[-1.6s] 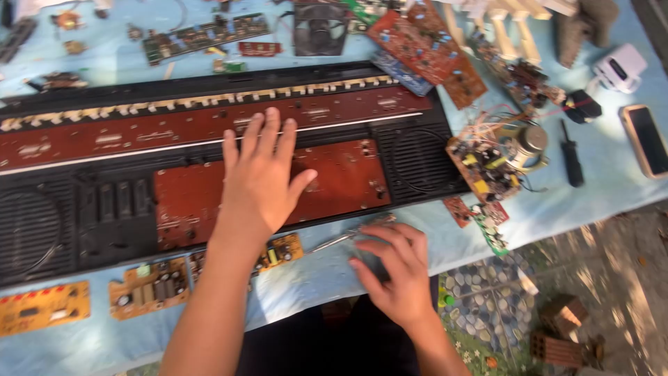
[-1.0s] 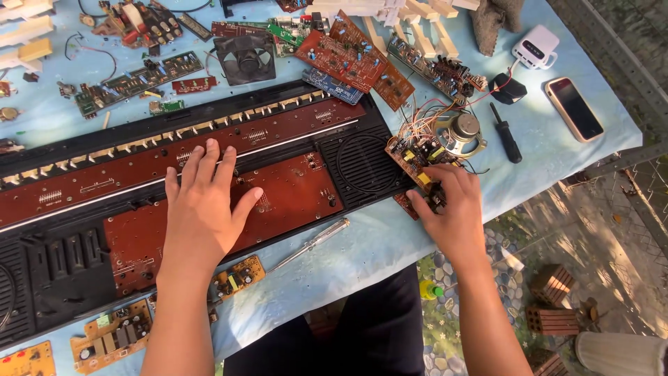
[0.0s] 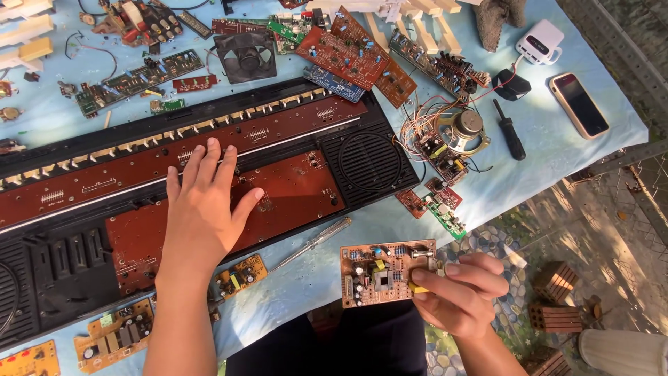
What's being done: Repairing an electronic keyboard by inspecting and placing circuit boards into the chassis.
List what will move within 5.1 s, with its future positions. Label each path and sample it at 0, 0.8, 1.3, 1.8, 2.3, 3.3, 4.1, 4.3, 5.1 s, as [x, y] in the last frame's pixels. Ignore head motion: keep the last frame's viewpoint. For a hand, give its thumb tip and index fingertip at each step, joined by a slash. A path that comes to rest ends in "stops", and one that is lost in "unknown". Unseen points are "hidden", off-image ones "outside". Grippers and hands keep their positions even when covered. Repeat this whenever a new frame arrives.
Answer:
tan power supply board with yellow components: [388, 273] [450, 211] [448, 157] [432, 141] stops
small dark red circuit board with knob: [154, 311] [154, 311] [154, 311] [154, 311] [154, 311] [154, 311] [172, 307] [172, 308] [146, 246]
left hand: [258, 190]/[232, 151] [257, 192]/[230, 151] [257, 192]/[232, 148] [254, 191]/[229, 151] [259, 192]/[230, 151] outside/[79, 362] [205, 327]/[190, 304] [202, 331]/[186, 320] [162, 254]/[143, 232]
right hand: [417, 287]/[422, 295] [459, 231]/[464, 242] [466, 174]/[468, 179] [457, 166]/[451, 161] [354, 147]/[354, 134] [347, 187]/[344, 191] [351, 184]/[347, 187] stops

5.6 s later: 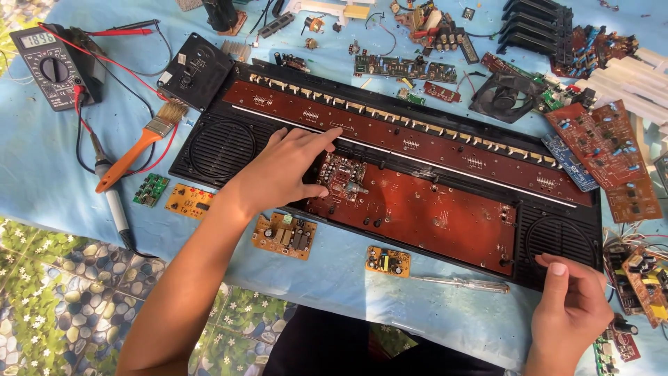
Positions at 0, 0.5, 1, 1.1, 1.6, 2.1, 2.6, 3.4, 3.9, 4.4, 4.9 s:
left hand: [324, 194]/[339, 131] [324, 191]/[340, 134] [339, 202]/[337, 149] [341, 203]/[329, 159] [362, 193]/[326, 174] [328, 170]/[337, 132] [320, 193]/[343, 140] [319, 194]/[339, 136] [257, 164]/[290, 160] [283, 265]/[277, 224] [281, 253]/[281, 231]
right hand: [560, 263]/[546, 261] [562, 262]/[549, 261] [560, 263]/[546, 261] [560, 263]/[546, 261] [559, 264]/[546, 262] [560, 263]/[546, 262] [559, 261]/[546, 262] [558, 261]/[547, 260] [562, 263]/[549, 261] [564, 265]/[550, 263] [444, 291]/[444, 276]

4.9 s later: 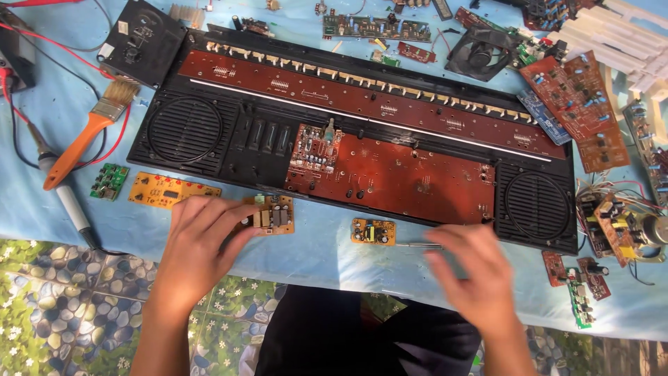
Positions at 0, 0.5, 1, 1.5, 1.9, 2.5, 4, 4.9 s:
small yellow board with transformer: [373, 232] [369, 236] [348, 170] [339, 177] [338, 179] [333, 178] [362, 153] [355, 149]
left hand: [261, 233]/[258, 210] [241, 219]/[241, 202] [229, 227]/[228, 201] [230, 227]/[231, 207] [230, 226]/[233, 207] stops
right hand: [429, 253]/[428, 238] [380, 249]/[378, 237] [359, 178]/[357, 170] [349, 177]/[343, 172] [350, 178]/[345, 175] [342, 187]/[343, 178] [376, 150]/[370, 144] [373, 138]/[365, 128]

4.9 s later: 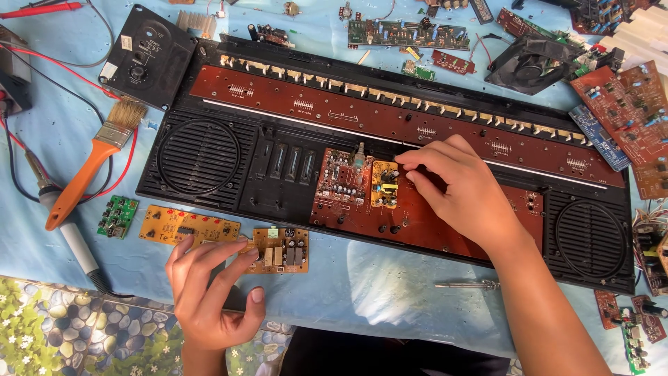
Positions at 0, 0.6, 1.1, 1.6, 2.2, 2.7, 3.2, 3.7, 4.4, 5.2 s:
small yellow board with transformer: [385, 184] [383, 187] [381, 183] [393, 185] [367, 272] [368, 263] stops
long yellow board with red LEDs: [189, 229] [189, 229] [189, 229] [189, 229] [189, 229] [189, 229] [190, 223] [184, 228] [181, 242] [369, 286]
left hand: [253, 286]/[256, 258] [253, 287]/[256, 259] [253, 286]/[256, 258] [255, 290]/[256, 260] [198, 318]/[212, 325] [205, 250]/[113, 221] [190, 236]/[120, 218] [159, 244]/[124, 220] [140, 271]/[112, 253] [349, 316]/[326, 296]
right hand: [408, 174]/[399, 163] [395, 183]/[392, 175] [393, 177]/[391, 171] [407, 180]/[407, 177] [387, 289]/[388, 288] [376, 294]/[388, 279] [380, 302]/[389, 287] [382, 301]/[392, 283] [387, 298]/[394, 283] [391, 323]/[439, 278]

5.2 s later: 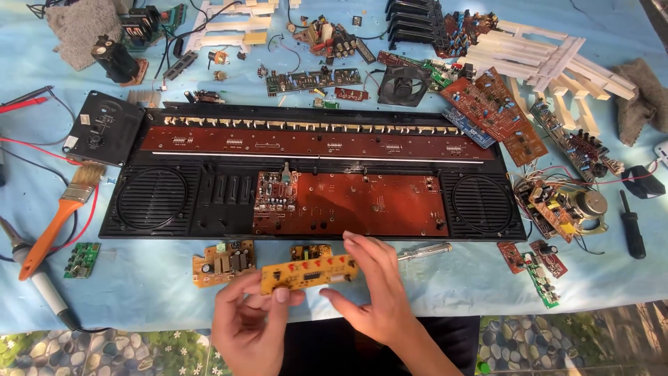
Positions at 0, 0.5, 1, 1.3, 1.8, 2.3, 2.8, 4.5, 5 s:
long yellow board with red LEDs: [309, 274] [350, 196] [336, 189] [335, 187] stops
large red board with blue capacitors: [482, 107] [482, 107] [482, 107] [482, 107] [482, 107] [482, 107] [482, 107] [482, 107] [473, 95]
left hand: [282, 289]/[262, 277] [267, 314]/[241, 296] [267, 301]/[245, 288] [266, 300]/[243, 288] [269, 299]/[248, 285] stops
right hand: [322, 291]/[346, 243] [365, 220]/[372, 185] [359, 204]/[356, 169] [359, 200]/[356, 160] [357, 199]/[352, 158] [356, 196]/[356, 151] [355, 196]/[358, 151] [437, 156]/[425, 156] [467, 119]/[494, 87]

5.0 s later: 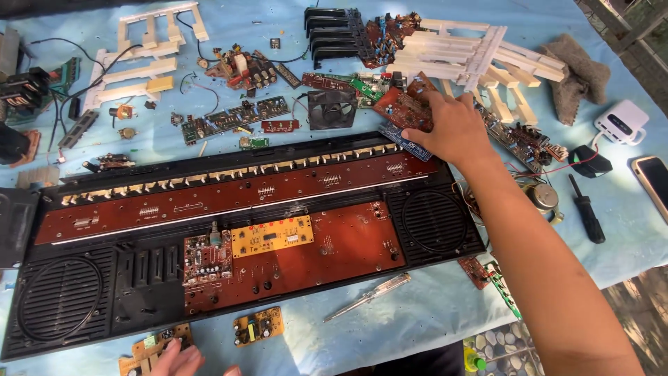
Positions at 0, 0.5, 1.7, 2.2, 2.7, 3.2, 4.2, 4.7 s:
large red board with blue capacitors: [405, 109] [472, 73] [463, 106] stops
long narrow green circuit board: [367, 91] [367, 91] [377, 91] [315, 256] [304, 270] [292, 278] [279, 281] [280, 281]
right hand: [403, 135]/[424, 96] [467, 95]/[495, 72] [411, 129]/[415, 123] [347, 239]/[339, 242] [344, 282]/[331, 254] [329, 282]/[316, 261] [315, 289]/[303, 267] [317, 290]/[302, 268]

